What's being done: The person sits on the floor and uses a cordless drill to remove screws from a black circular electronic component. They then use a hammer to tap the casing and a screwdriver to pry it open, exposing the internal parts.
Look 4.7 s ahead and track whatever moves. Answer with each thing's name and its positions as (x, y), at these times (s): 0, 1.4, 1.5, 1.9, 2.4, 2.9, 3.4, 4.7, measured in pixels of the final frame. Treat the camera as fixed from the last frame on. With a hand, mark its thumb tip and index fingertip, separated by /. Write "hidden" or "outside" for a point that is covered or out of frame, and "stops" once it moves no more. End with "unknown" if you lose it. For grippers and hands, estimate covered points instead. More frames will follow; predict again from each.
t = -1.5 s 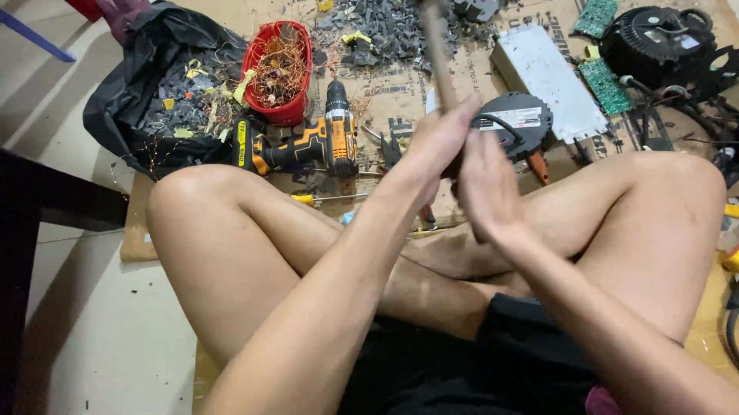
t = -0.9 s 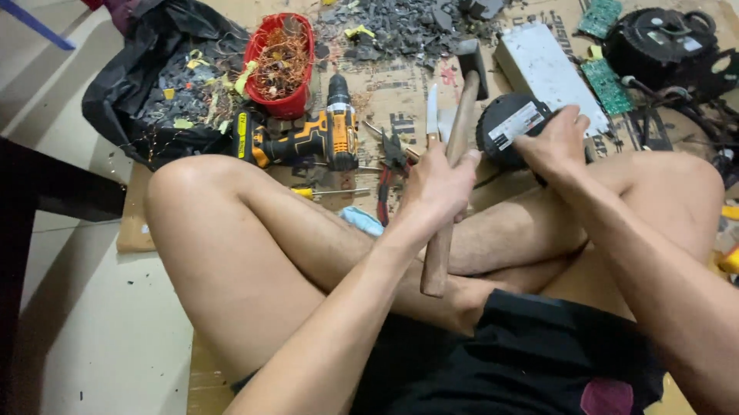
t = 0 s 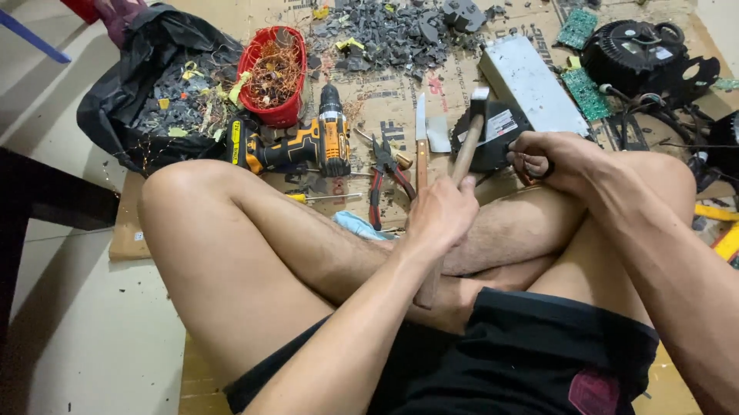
wooden-handled hammer: (461, 171) (433, 158) (434, 139) (467, 168) (441, 154) (449, 171) (458, 68) (483, 162)
round black electronic component with cable: (492, 136) (485, 142) (484, 141) (485, 147) (481, 147) (490, 151) (495, 139) (510, 150)
left hand: (471, 180)/(460, 207) (448, 165)/(439, 185) (448, 153)/(444, 165) (480, 178)/(465, 191) (457, 161)/(447, 174) (461, 186)/(447, 197) (469, 76)/(434, 64) (489, 178)/(467, 182)
right hand: (514, 153)/(518, 151) (516, 125)/(514, 142) (511, 124)/(511, 141) (524, 124)/(516, 142) (516, 123)/(499, 144) (510, 135)/(496, 149) (527, 128)/(503, 136) (535, 126)/(513, 137)

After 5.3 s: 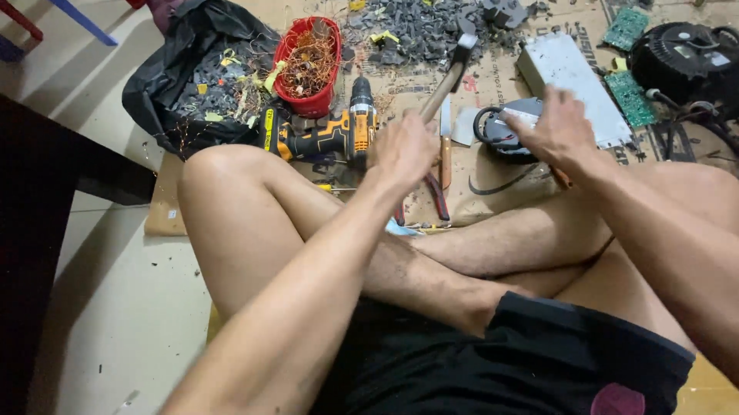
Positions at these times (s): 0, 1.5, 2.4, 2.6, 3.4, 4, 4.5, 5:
wooden-handled hammer: (434, 104) (369, 125) (354, 116) stops
round black electronic component with cable: (512, 129) (516, 138) (486, 151) (482, 149) (484, 160) (476, 169) stops
left hand: (435, 125)/(419, 128) (351, 144)/(355, 127) (445, 169)/(395, 155) (421, 183)/(387, 156) (431, 146)/(420, 127) (407, 148)/(411, 145) (446, 140)/(441, 139) (422, 152)/(419, 149)
right hand: (504, 114)/(544, 93) (488, 167)/(541, 98) (481, 182)/(478, 112) (474, 181)/(478, 114) (478, 198)/(480, 118) (494, 206)/(470, 123) (497, 210)/(475, 127) (472, 207)/(460, 131)

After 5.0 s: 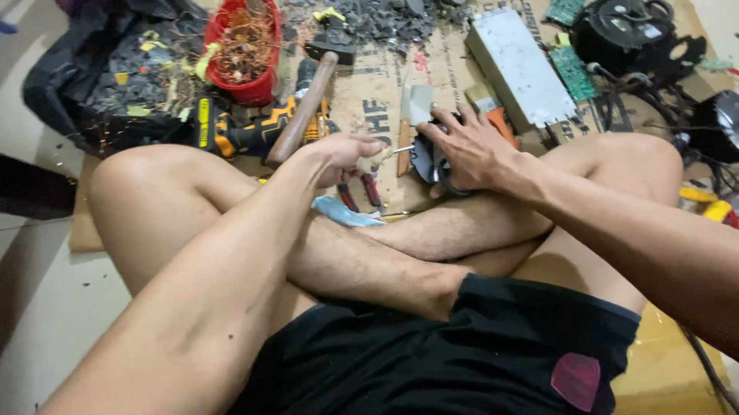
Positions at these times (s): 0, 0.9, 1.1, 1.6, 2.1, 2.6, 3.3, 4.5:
round black electronic component with cable: (434, 157) (443, 157) (461, 160) (455, 161) (464, 156) (468, 163) (466, 157) (441, 172)
screwdriver with tan wrapped handle: (379, 157) (409, 144) (404, 144) (391, 143) (377, 141) (354, 174) stops
left hand: (380, 145)/(377, 141) (409, 135)/(399, 162) (406, 141)/(403, 153) (407, 139)/(403, 147) (376, 137)/(383, 151) (455, 139)/(461, 117) (441, 138)/(444, 124) (415, 163)/(406, 144)
right hand: (433, 199)/(417, 121) (455, 174)/(452, 123) (463, 159)/(467, 119) (433, 139)/(470, 132) (454, 125)/(482, 125) (468, 114)/(479, 118) (436, 128)/(450, 118) (425, 128)/(438, 145)

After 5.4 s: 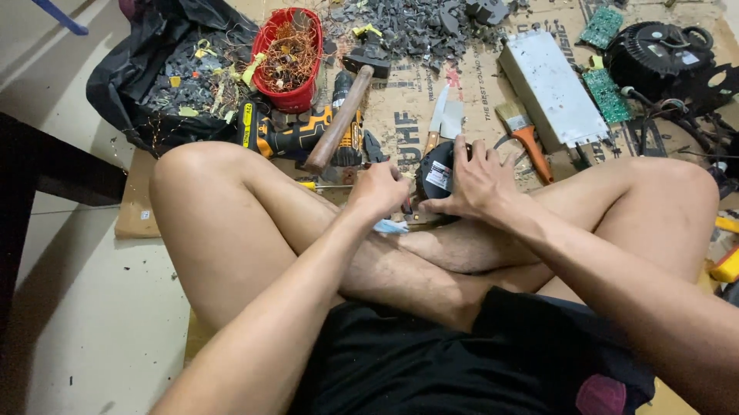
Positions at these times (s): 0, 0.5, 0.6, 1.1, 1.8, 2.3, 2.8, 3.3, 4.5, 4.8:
round black electronic component with cable: (441, 176) (486, 155) (489, 154) (485, 156) (491, 155) stops
screwdriver with tan wrapped handle: (401, 183) (408, 175) (408, 174) (406, 177) (416, 165) (439, 165) (450, 161) (466, 161) (455, 121) (456, 131)
left hand: (404, 184)/(403, 189) (403, 179)/(401, 182) (405, 181)/(403, 184) (395, 174)/(390, 172) (418, 176)/(401, 178) (436, 173)/(425, 184) (449, 168)/(440, 170) (470, 160)/(455, 176) (453, 127)/(451, 141) (446, 133)/(440, 142)
right hand: (421, 202)/(461, 135) (472, 192)/(494, 114) (475, 188)/(500, 118) (473, 179)/(500, 124) (474, 189)/(486, 120) (480, 175)/(498, 118) (479, 174)/(498, 120) (480, 172)/(500, 120) (474, 174)/(496, 130) (471, 174)/(492, 132)

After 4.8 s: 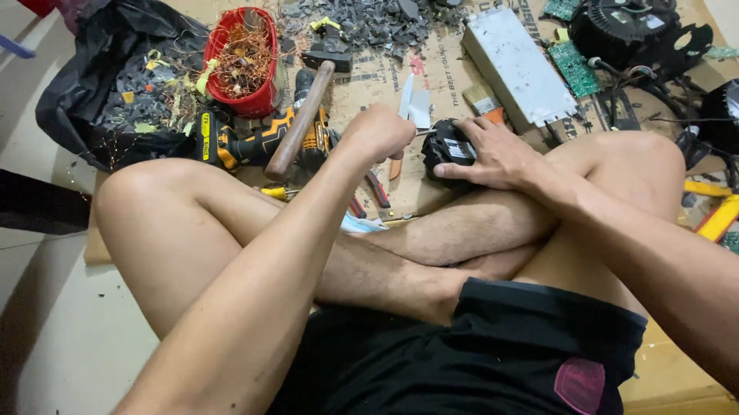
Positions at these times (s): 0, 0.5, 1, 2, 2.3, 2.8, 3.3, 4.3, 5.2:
round black electronic component with cable: (450, 151) (455, 161) (458, 152) (458, 150) (449, 155) (426, 170) stops
round black cover plate: hidden hidden hidden hidden hidden (494, 108) (461, 104) (454, 116) (440, 99)
screwdriver with tan wrapped handle: (410, 131) (404, 137) (398, 142) hidden hidden hidden (377, 188) (345, 187) (345, 187)
left hand: (405, 133)/(402, 143) (442, 110)/(429, 115) (404, 130)/(398, 140) (419, 133)/(407, 137) (416, 137)/(413, 143) (411, 157)/(409, 159) (385, 192)/(381, 193) (433, 160)/(438, 149) (437, 117)/(426, 128)
right hand: (435, 172)/(454, 126) (441, 191)/(450, 130) (441, 192)/(444, 127) (450, 140)/(453, 125) (453, 133)/(456, 128) (493, 95)/(509, 110) (478, 97)/(487, 103) (465, 99)/(468, 95) (473, 90)/(478, 78)

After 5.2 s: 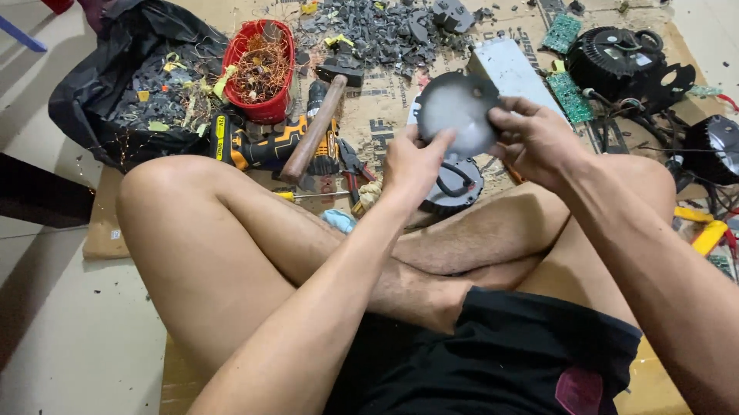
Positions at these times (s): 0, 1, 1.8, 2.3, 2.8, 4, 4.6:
round black electronic component with cable: (453, 184) (453, 184) (432, 187) (437, 185) (448, 182) (435, 181) (431, 185)
round black cover plate: (457, 115) (688, 76) (664, 101) stops
screwdriver with tan wrapped handle: (368, 195) (372, 193) (366, 184) (386, 182) hidden (394, 185) (391, 187)
left hand: (455, 132)/(441, 142) (410, 198)/(411, 206) (353, 200)/(345, 187) (396, 176)/(384, 188) (404, 177)/(397, 181) (401, 184)/(405, 182) (399, 189)/(406, 187)
right hand: (489, 109)/(493, 98) (623, 59)/(591, 79) (438, 184)/(455, 158) (427, 188)/(448, 158) stops

